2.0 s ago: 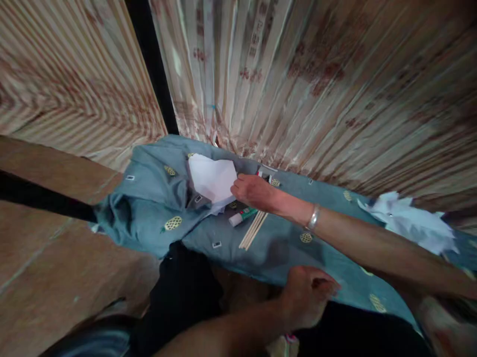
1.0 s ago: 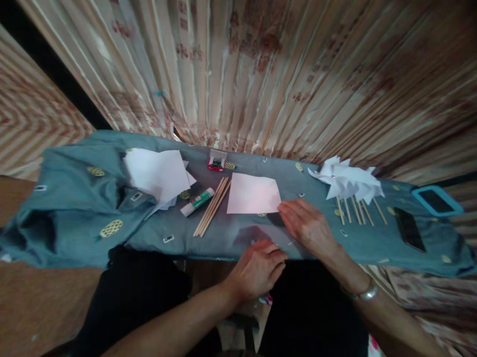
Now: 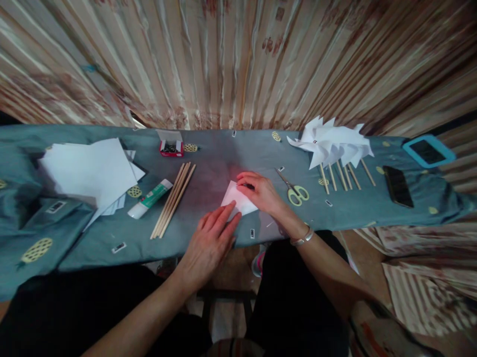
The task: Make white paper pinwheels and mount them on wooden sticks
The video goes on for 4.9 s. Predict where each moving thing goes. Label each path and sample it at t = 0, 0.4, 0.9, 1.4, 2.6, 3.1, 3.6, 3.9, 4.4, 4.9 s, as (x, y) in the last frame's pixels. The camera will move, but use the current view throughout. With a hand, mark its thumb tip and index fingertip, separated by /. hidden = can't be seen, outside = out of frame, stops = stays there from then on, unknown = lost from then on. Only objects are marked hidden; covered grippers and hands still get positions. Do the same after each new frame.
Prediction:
left hand: (231, 234)/(239, 216) (241, 241)/(244, 216) (243, 247)/(243, 219) (241, 246)/(242, 218) (233, 248)/(237, 220) (209, 265)/(218, 240) (230, 256)/(236, 230) (210, 262)/(220, 238) (220, 226)/(218, 198) (214, 212)/(222, 191)
right hand: (239, 186)/(235, 188) (237, 185)/(235, 189) (237, 184)/(236, 188) (237, 182)/(237, 187) (256, 204)/(262, 182) (279, 197)/(283, 177) (243, 212)/(249, 187) (282, 195)/(284, 175) (253, 209)/(256, 190) (260, 198)/(257, 195)

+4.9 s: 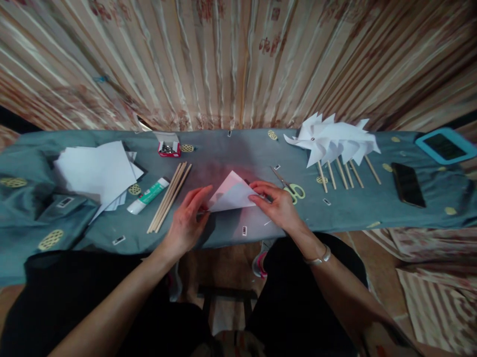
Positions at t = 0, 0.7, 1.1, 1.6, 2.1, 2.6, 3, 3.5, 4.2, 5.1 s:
white square paper sheet: (233, 195) (222, 200) (224, 207) (228, 215) (221, 205) (218, 202) (217, 200) (217, 200) (220, 199) (221, 204)
left hand: (206, 210)/(213, 189) (206, 212)/(215, 211) (197, 217)/(209, 217) (210, 237)/(223, 229) (208, 228)/(214, 224) (206, 224)/(209, 204) (225, 232)/(226, 208) (227, 235)/(225, 207) (231, 242)/(225, 210) (199, 263)/(197, 233)
right hand: (251, 196)/(249, 194) (245, 209)/(230, 202) (251, 212)/(237, 205) (247, 230)/(239, 222) (241, 210)/(237, 211) (229, 194)/(229, 197) (227, 194)/(228, 196) (227, 193)/(228, 196) (226, 207)/(230, 184) (258, 196)/(260, 178)

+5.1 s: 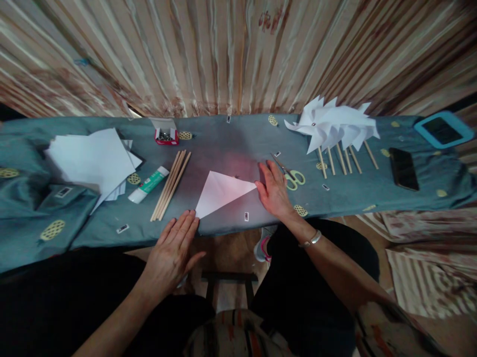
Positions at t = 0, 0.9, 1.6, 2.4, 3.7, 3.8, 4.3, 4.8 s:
white square paper sheet: (222, 191) (218, 192) (207, 161) (163, 139) (187, 149) stops
scissors with pale yellow-green handles: (289, 176) (289, 176) (287, 172) (248, 191) (237, 203) stops
left hand: (203, 248)/(200, 219) (192, 201)/(185, 182) (198, 170)/(193, 167) (160, 152)/(153, 150) (177, 163)/(173, 162) stops
right hand: (258, 183)/(260, 165) (247, 189)/(240, 190) (288, 174)/(287, 173) (251, 199)/(242, 187) (232, 217)/(222, 204) stops

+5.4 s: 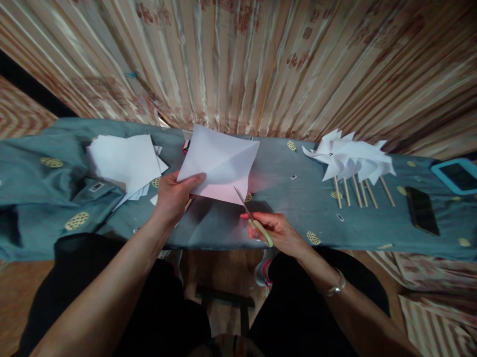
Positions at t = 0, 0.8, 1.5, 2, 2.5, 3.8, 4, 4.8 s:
white square paper sheet: (218, 166) (223, 172) (223, 170) (226, 173) (226, 172) (229, 175) stops
left hand: (208, 176)/(203, 174) (211, 180)/(208, 179) (211, 179)/(207, 180) (214, 182)/(210, 182) (214, 180)/(210, 181) (217, 184)/(212, 184) stops

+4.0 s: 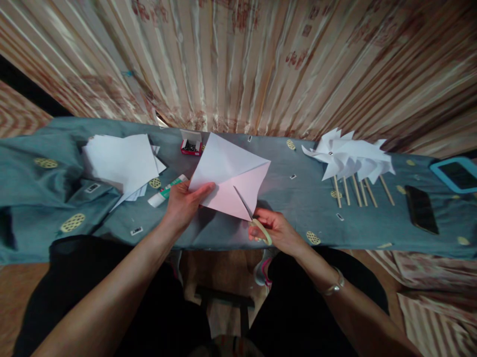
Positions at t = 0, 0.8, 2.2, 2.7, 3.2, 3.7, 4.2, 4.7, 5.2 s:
white square paper sheet: (229, 177) (229, 177) (246, 221) (245, 191) (222, 179) (189, 156) (192, 159) (197, 161) (196, 162)
scissors with pale yellow-green handles: (253, 218) (252, 217) (281, 186) (290, 171) (268, 174) (238, 219) (229, 227) stops
left hand: (216, 185)/(212, 184) (217, 185)/(212, 184) (234, 219)/(229, 217) (198, 175)/(206, 167) (229, 190)/(219, 174) (201, 169)/(188, 158) (201, 170)/(195, 164) (205, 173)/(200, 168) (205, 174)/(201, 169)
right hand: (244, 234)/(240, 219) (243, 230)/(242, 223) (269, 207)/(268, 185) (271, 185)/(275, 174) (247, 181)/(256, 177) (225, 234)/(227, 221) (215, 241)/(216, 235) (215, 239)/(217, 233) (215, 238)/(218, 231)

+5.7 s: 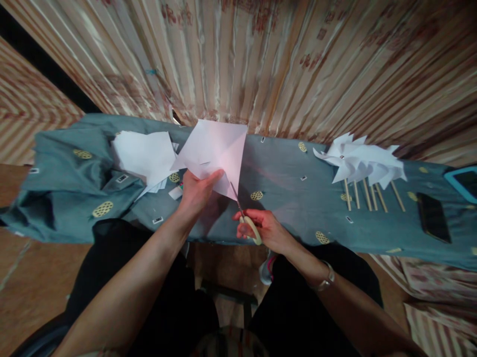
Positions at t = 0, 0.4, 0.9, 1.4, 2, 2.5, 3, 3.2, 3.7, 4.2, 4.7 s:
white square paper sheet: (215, 158) (213, 158) (216, 157) (222, 161) (225, 162) (228, 165) (231, 168) stops
left hand: (224, 169)/(214, 157) (223, 169)/(214, 159) (223, 169)/(216, 163) (229, 174)/(223, 169) (229, 175)/(219, 162) (234, 179)/(225, 165) (236, 182)/(226, 165) (236, 183)/(228, 167) stops
right hand: (233, 231)/(234, 222) (233, 230)/(235, 222) (232, 229)/(234, 223) (233, 227)/(235, 221) (233, 225)/(237, 220) (235, 224)/(237, 220) (235, 223)/(243, 225) (235, 221)/(242, 225) stops

